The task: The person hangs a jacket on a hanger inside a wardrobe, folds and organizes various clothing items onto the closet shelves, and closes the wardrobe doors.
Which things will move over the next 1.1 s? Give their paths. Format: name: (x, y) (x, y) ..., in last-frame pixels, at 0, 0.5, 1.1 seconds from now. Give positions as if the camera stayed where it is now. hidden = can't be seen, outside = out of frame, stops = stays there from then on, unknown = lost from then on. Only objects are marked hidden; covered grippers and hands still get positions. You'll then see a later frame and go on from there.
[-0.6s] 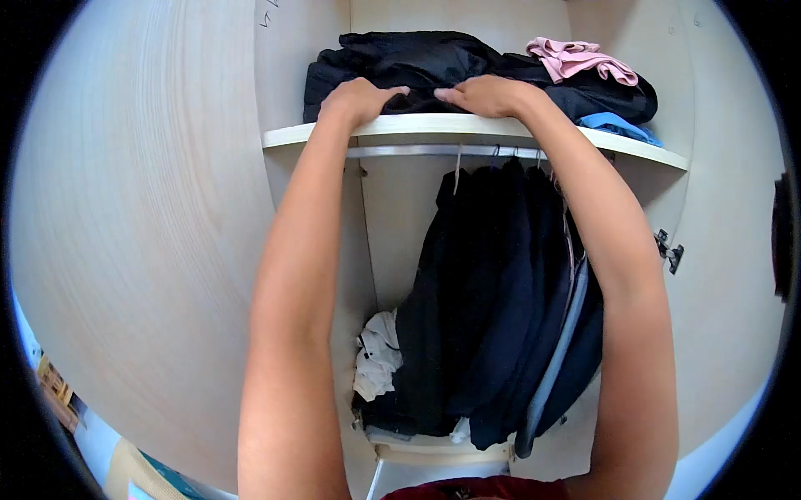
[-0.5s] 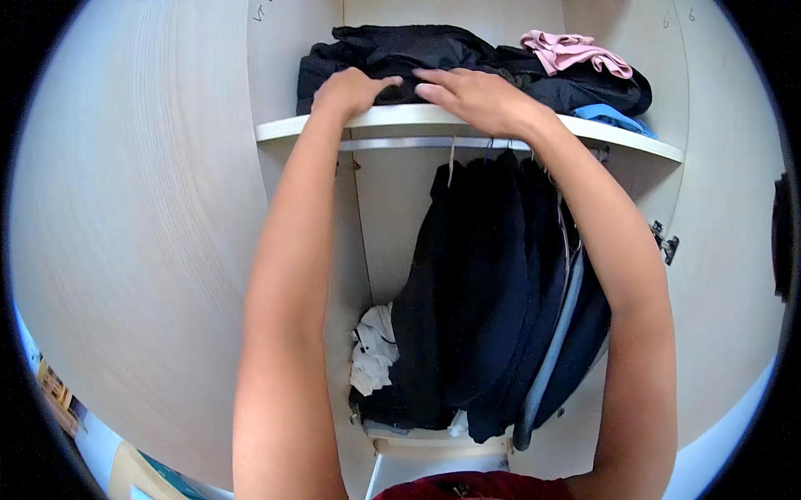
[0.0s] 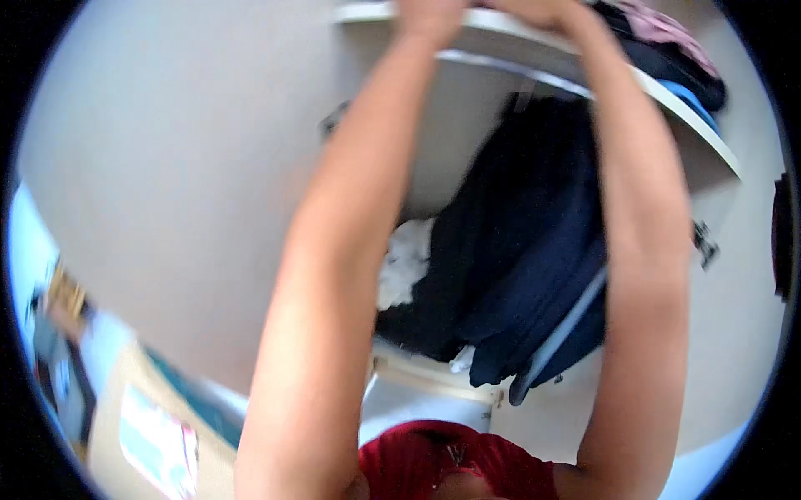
light wood wardrobe door: (175, 187) (175, 187) (259, 338)

